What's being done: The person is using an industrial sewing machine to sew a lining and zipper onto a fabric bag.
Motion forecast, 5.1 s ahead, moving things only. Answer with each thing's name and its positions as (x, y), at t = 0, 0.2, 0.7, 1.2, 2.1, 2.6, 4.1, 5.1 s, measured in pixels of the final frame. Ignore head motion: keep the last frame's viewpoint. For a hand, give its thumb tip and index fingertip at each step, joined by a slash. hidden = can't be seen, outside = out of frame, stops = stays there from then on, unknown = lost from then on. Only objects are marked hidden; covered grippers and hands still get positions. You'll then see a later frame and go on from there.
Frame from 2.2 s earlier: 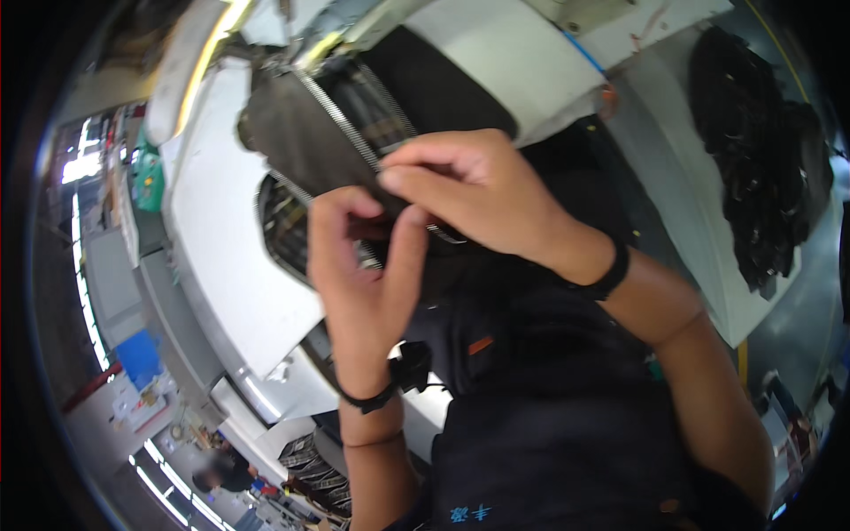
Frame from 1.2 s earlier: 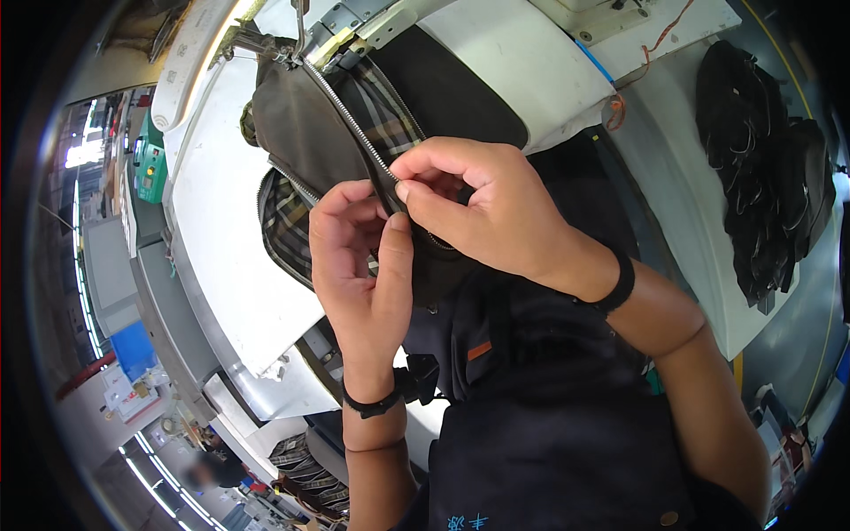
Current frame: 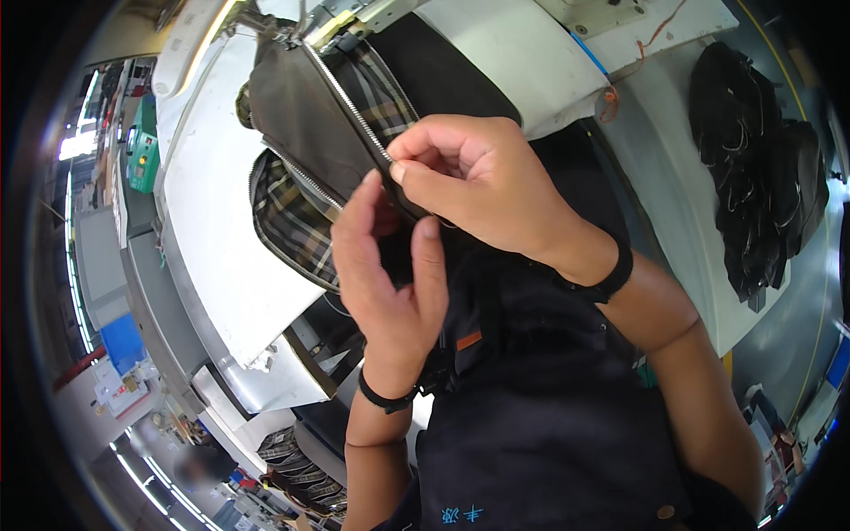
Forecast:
dark olive zippered bag with plaid lining: (332, 143) (337, 151) (327, 154) (371, 151) (382, 183) (370, 187) (333, 160) (336, 154)
left hand: (426, 223)/(374, 179) (441, 228)/(384, 173) (410, 230)/(391, 177) (335, 161)/(336, 124) (360, 130)/(356, 107) (377, 120)/(368, 109) (311, 212)/(292, 163) (302, 199)/(290, 154)
right hand: (399, 174)/(391, 170) (402, 174)/(391, 166) (394, 169)/(384, 153) (391, 164)/(389, 164) (402, 157)/(403, 148) (400, 156)/(399, 147) (381, 176)/(380, 181) (371, 150)/(370, 161)

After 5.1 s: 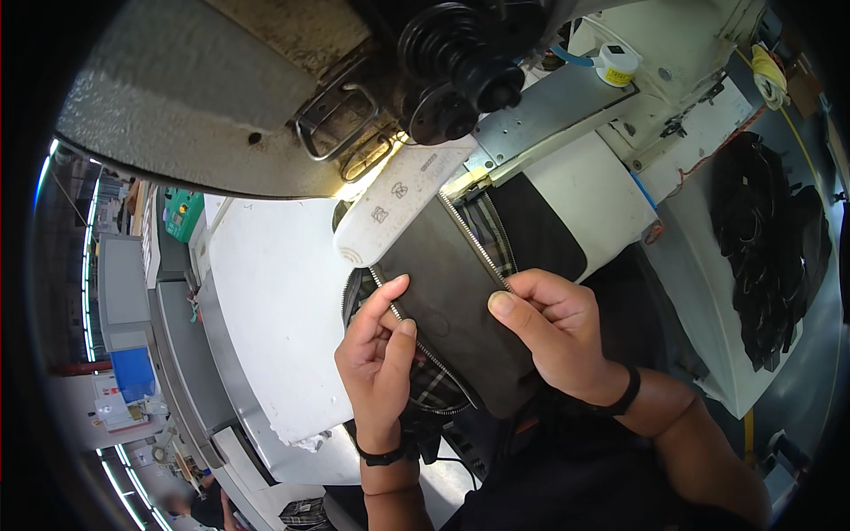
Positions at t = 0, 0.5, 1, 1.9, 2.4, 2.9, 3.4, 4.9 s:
dark olive zippered bag with plaid lining: (452, 292) (443, 288) (431, 277) (408, 254) (432, 264) (442, 274) (439, 271) (428, 268)
left hand: (408, 323)/(396, 279) (385, 281)/(377, 244) (364, 238)/(361, 205) (457, 347)/(408, 297) (427, 361)/(415, 312) (487, 341)/(501, 330) (485, 341)/(501, 330) (491, 323)/(525, 326)
right hand: (496, 301)/(490, 306) (468, 247)/(463, 257) (441, 204)/(438, 224) (473, 291)/(506, 260) (490, 304)/(505, 292) (521, 287)/(504, 293) (509, 298)/(501, 295) (474, 264)/(470, 274)

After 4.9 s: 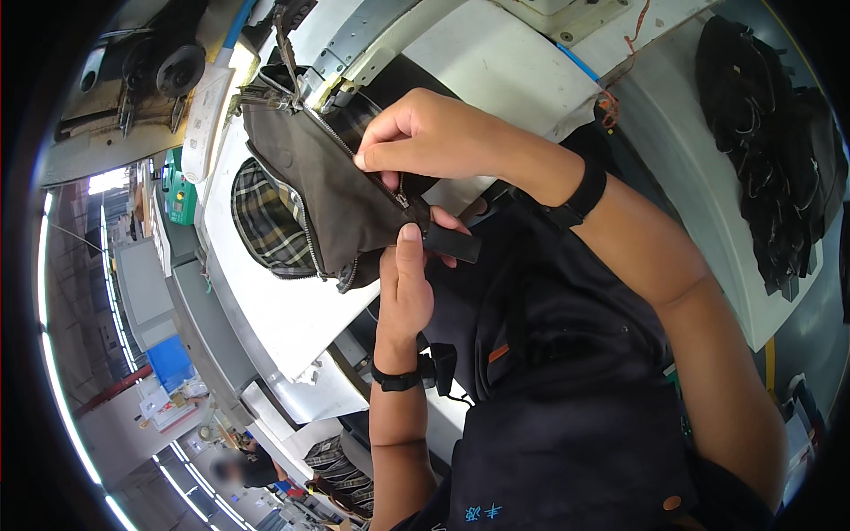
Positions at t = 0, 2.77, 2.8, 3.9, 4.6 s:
dark olive zippered bag with plaid lining: (325, 179) (369, 193) (370, 191) (379, 191) (384, 164)
left hand: (399, 222)/(452, 224) (353, 200)/(344, 167) (353, 199)/(343, 167) (365, 202)/(364, 180) (369, 191)/(375, 173)
right hand: (366, 166)/(376, 178) (377, 179)/(368, 179) (377, 179)/(368, 178) (374, 166)/(384, 174) (407, 227)/(422, 236)

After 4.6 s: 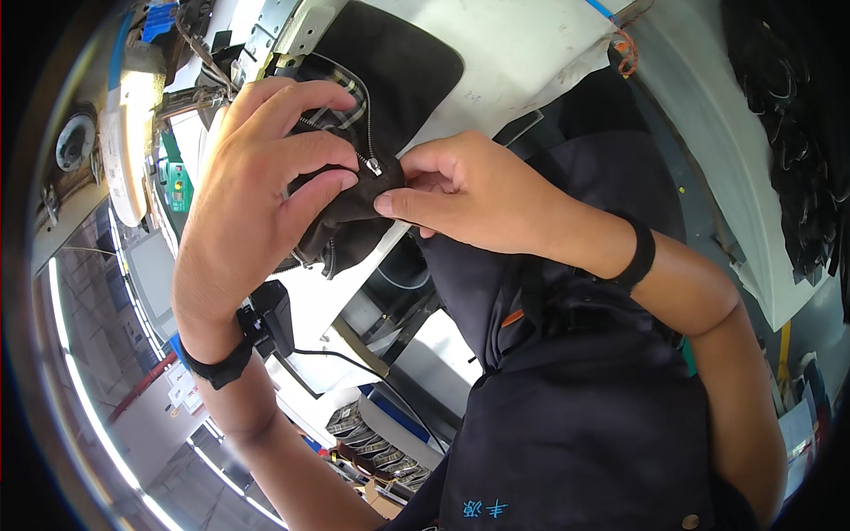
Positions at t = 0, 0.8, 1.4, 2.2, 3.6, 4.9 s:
dark olive zippered bag with plaid lining: (348, 139) (330, 163) (324, 165) (348, 185) (349, 199) (350, 195)
left hand: (332, 176)/(334, 155) (330, 191)/(328, 172) (334, 191)/(334, 174) (329, 164)/(329, 145) (340, 153)/(332, 131) (339, 174)/(341, 155)
right hand: (386, 209)/(407, 214) (388, 212)/(430, 201) (392, 211)/(427, 197) (397, 203)/(429, 204) (394, 199)/(412, 196) (390, 199)/(405, 198)

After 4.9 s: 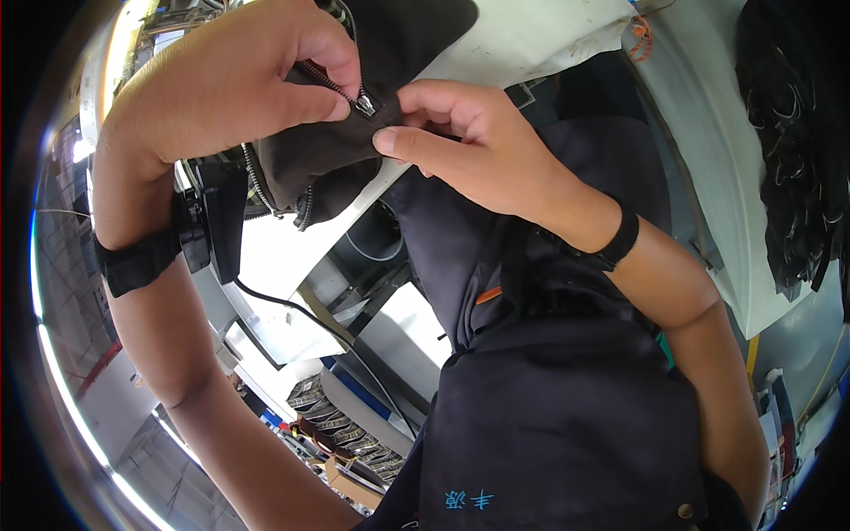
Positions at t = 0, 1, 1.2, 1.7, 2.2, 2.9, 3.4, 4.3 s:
dark olive zippered bag with plaid lining: (339, 135) (323, 124) (287, 82) (245, 80) (237, 81) (244, 81) (248, 81) (259, 75)
left hand: (330, 110)/(336, 91) (305, 78)/(315, 33) (308, 163)/(270, 106) (354, 143)/(300, 78) (340, 148)/(282, 73) (343, 151)/(286, 73) (335, 128)/(273, 56) (346, 137)/(281, 71)
right hand: (382, 145)/(397, 147) (356, 122)/(364, 104) (344, 129)/(363, 119) (350, 136)/(361, 131) (341, 149)/(354, 147) (336, 152)/(349, 153) (327, 127)/(338, 131) (304, 75)/(316, 76)

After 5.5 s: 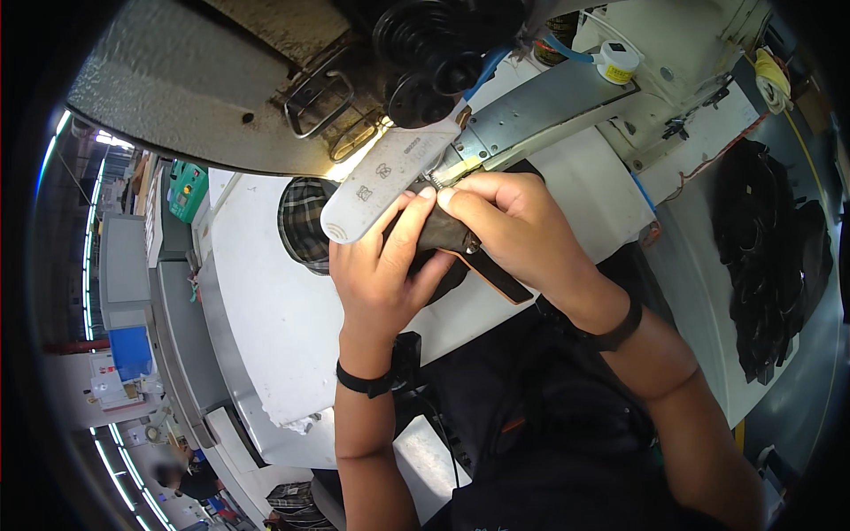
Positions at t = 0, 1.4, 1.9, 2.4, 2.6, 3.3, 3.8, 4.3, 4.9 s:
dark olive zippered bag with plaid lining: (438, 232) (438, 236) (442, 231) (445, 228) (443, 231) (463, 230) (451, 226) (450, 219) (457, 217)
left hand: (446, 249)/(431, 196) (447, 237)/(433, 213) (430, 233)/(431, 205) (427, 226)/(429, 204) (432, 224)/(421, 202) (432, 248)/(438, 208) (426, 232)/(428, 200) (417, 225)/(424, 191) (433, 238)/(432, 208)
right hand: (453, 199)/(455, 226) (483, 224)/(466, 200) (481, 216)/(465, 193) (476, 213)/(477, 198) (485, 212)/(498, 207) (475, 181)/(503, 181) (470, 173)/(512, 171) (471, 170)/(511, 168) (470, 152)/(454, 148)

